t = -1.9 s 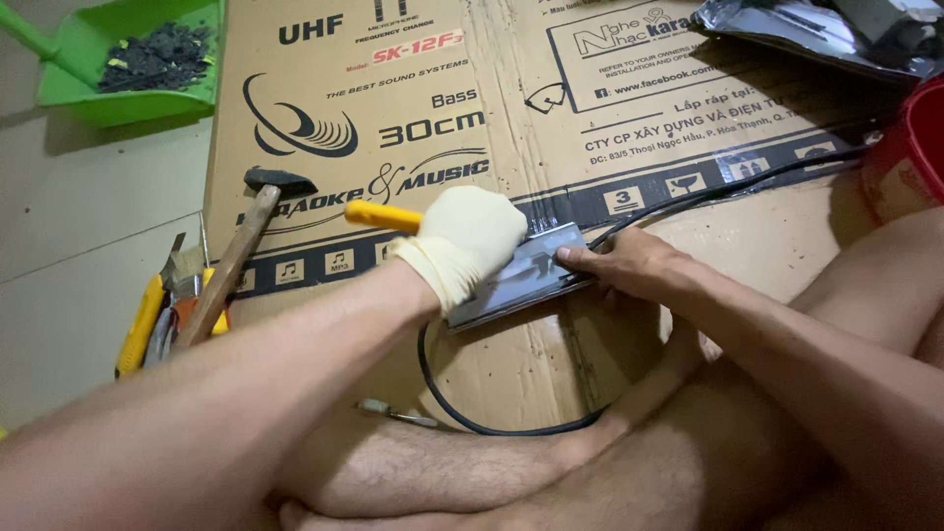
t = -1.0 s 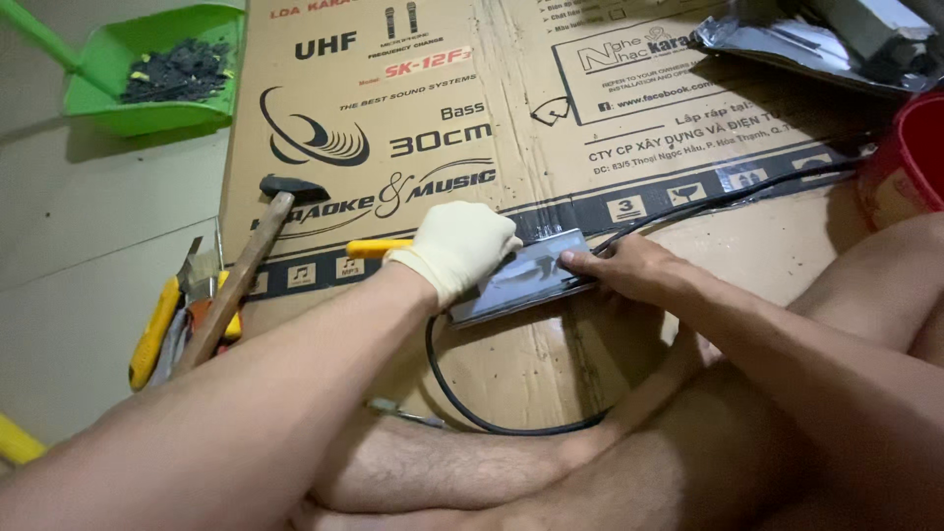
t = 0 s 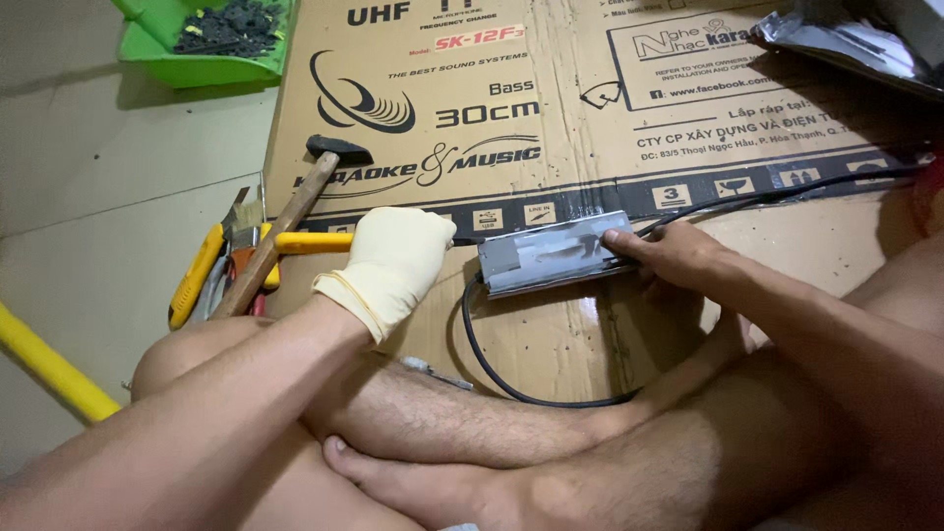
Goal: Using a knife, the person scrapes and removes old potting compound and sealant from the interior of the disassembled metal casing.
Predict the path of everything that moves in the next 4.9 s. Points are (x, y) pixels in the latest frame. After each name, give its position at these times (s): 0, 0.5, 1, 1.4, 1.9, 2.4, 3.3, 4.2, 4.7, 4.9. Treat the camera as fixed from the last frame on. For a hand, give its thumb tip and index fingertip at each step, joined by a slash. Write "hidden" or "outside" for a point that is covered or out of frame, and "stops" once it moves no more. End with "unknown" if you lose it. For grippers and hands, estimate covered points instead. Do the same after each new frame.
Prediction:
gray metal casing with black cables: (556, 255) (556, 256) (554, 258) (554, 256) (556, 254) (557, 241) (591, 269) (589, 263) stops
yellow-handled knife with pointed blade: (357, 242) (377, 250) (356, 228) (344, 252) (358, 269) (376, 219) (396, 214) (388, 251) (354, 257) (325, 261)
left hand: (437, 245)/(437, 259) (448, 258)/(449, 268) (434, 252)/(441, 257) (440, 260)/(445, 269) (440, 262)/(444, 267) (447, 217)/(447, 226) (484, 247)/(482, 253) (476, 259)/(474, 268) (386, 254)/(387, 241) (381, 264)/(371, 264)
right hand: (602, 245)/(641, 265) (602, 246)/(642, 266) (605, 244)/(639, 272) (604, 246)/(640, 271) (600, 243)/(641, 269) (609, 241)/(650, 241) (630, 275)/(675, 268) (623, 265)/(664, 254) (624, 261)/(659, 243) (623, 259)/(659, 243)

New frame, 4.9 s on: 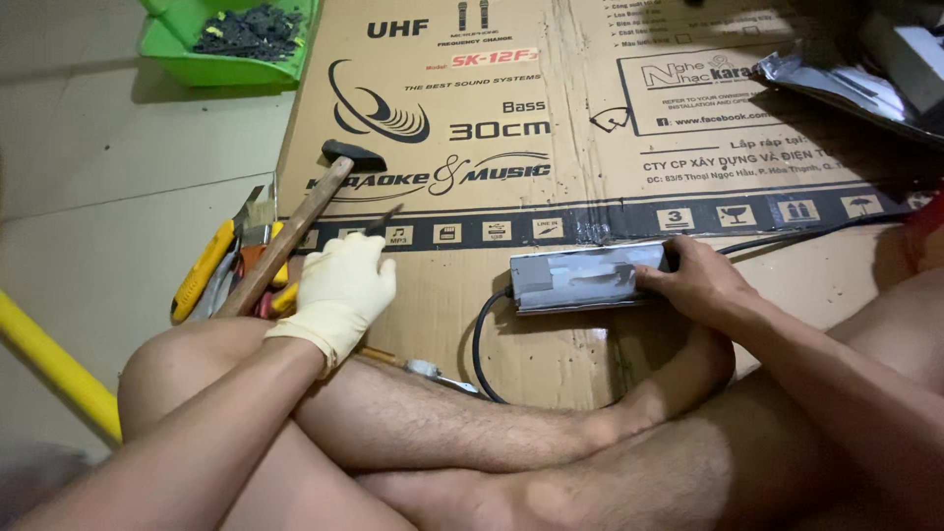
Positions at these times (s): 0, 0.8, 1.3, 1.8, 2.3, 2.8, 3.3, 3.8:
small scraper blade with taped wooden handle: (422, 369) (420, 367) (435, 306) (494, 252) (502, 257) (502, 263) (507, 223) (503, 256)
left hand: (391, 266)/(380, 265) (402, 365)/(394, 341) (415, 326)/(410, 323) (486, 260)/(501, 264) (491, 264)/(494, 285) (490, 270)/(485, 284) (523, 211)/(515, 213) (497, 257)/(499, 260)
right hand: (627, 275)/(662, 261) (625, 272)/(661, 256) (625, 239)/(656, 250) (570, 316)/(567, 277) (569, 313)/(567, 276) (566, 315)/(562, 279) (568, 316)/(570, 295) (569, 313)/(563, 283)

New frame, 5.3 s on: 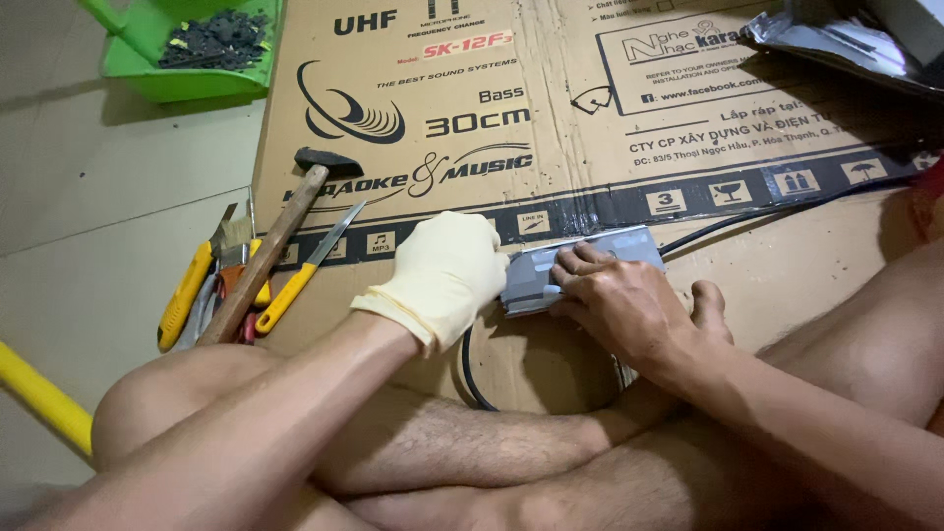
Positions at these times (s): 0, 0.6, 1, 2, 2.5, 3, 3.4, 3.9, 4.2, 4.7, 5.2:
small scraper blade with taped wooden handle: (501, 255) (507, 240) (509, 232) (518, 236) (522, 237) (518, 230) (515, 225) (512, 220) (521, 240) hidden hidden
left hand: (497, 259)/(495, 279) (524, 229)/(523, 238) (515, 247)/(508, 246) (536, 306)/(532, 315) (518, 244)/(513, 246) (516, 261)/(516, 268) (533, 234)/(533, 239) (531, 219)/(522, 224) (523, 246)/(517, 255) (514, 275)/(514, 279) (527, 264)/(527, 263)

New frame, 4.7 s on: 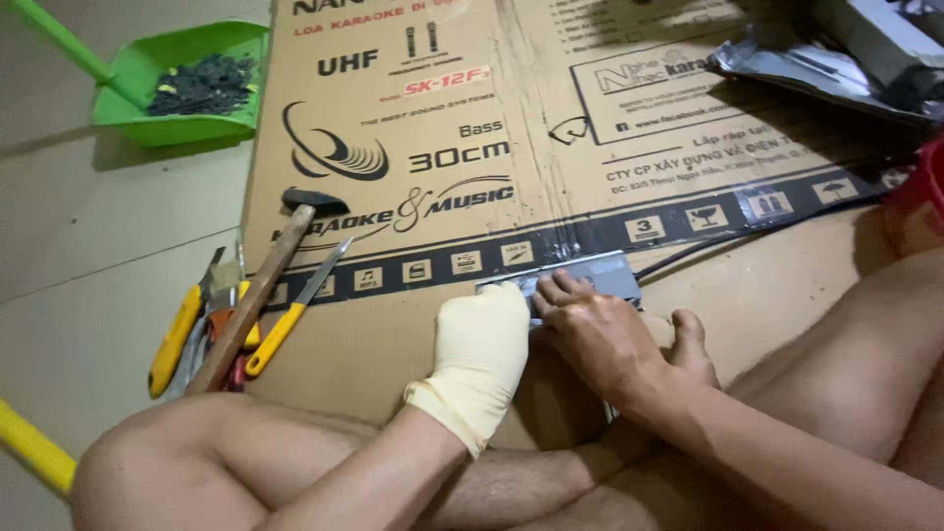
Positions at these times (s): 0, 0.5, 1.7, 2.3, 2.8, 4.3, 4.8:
gray metal casing with black cables: (559, 292) (559, 302) (548, 303) (552, 296) (552, 295) (545, 308) (541, 308)
small scraper blade with taped wooden handle: hidden hidden (514, 263) hidden hidden hidden (539, 272)
left hand: (500, 313)/(501, 317) (512, 302)/(512, 301) (549, 259)/(535, 255) (525, 286)/(521, 295) (519, 290)/(517, 300) (545, 301)/(526, 292) (554, 272)/(537, 275)
right hand: (545, 338)/(532, 309) (534, 343)/(524, 317) (528, 340)/(520, 311) (534, 341)/(529, 322) (557, 344)/(557, 311) (577, 327)/(573, 313) (571, 324)/(572, 319)

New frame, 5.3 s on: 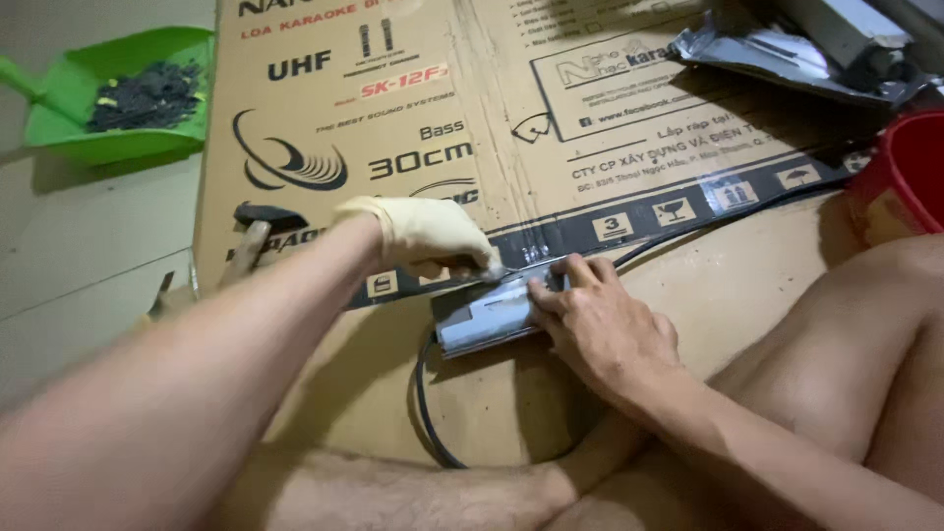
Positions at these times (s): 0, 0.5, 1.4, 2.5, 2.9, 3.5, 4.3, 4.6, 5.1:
gray metal casing with black cables: (509, 308) (517, 307) (523, 258) (567, 276) (562, 279) (565, 282) (556, 306) (556, 307) (569, 249)
small scraper blade with taped wooden handle: (491, 271) (500, 286) hidden hidden hidden hidden hidden (505, 292) (504, 314)
left hand: (492, 278)/(481, 286) (501, 293)/(499, 299) (473, 295)/(473, 279) (566, 302)/(561, 297) (577, 307)/(573, 306) (592, 305)/(587, 309) (589, 282)/(589, 290) (508, 304)/(503, 314) (495, 318)/(487, 337)
right hand: (544, 331)/(537, 316) (536, 312)/(575, 314) (530, 271)/(553, 260) (467, 441)/(501, 445) (438, 403)/(470, 413) (447, 399)/(454, 408) (573, 284)/(605, 297) (569, 275)/(600, 287) (572, 304)/(589, 289)

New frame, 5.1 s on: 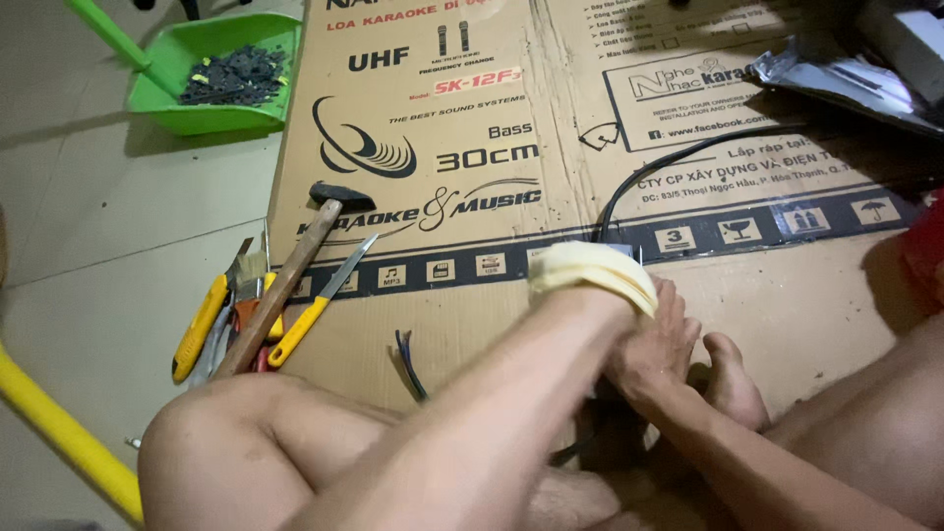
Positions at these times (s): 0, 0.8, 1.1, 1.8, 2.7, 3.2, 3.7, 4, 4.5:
gray metal casing with black cables: (625, 254) (602, 313) (607, 314) (608, 300) stops
small scraper blade with taped wooden handle: (562, 307) (557, 339) hidden hidden hidden hidden (552, 395) (570, 378) hidden
left hand: (553, 311)/(545, 328) (564, 365)/(541, 378) (577, 378)/(549, 364) (603, 369)/(588, 358) (581, 356)/(583, 342) (601, 350)/(582, 354) (544, 414)/(539, 434) (575, 402)/(576, 402) (580, 402)/(574, 391)
right hand: (624, 307)/(642, 295) (611, 285)/(641, 294) (626, 286)/(648, 297) (627, 282)/(648, 292) (629, 285)/(650, 296) (633, 283)/(656, 294) (628, 283)/(648, 294) stops

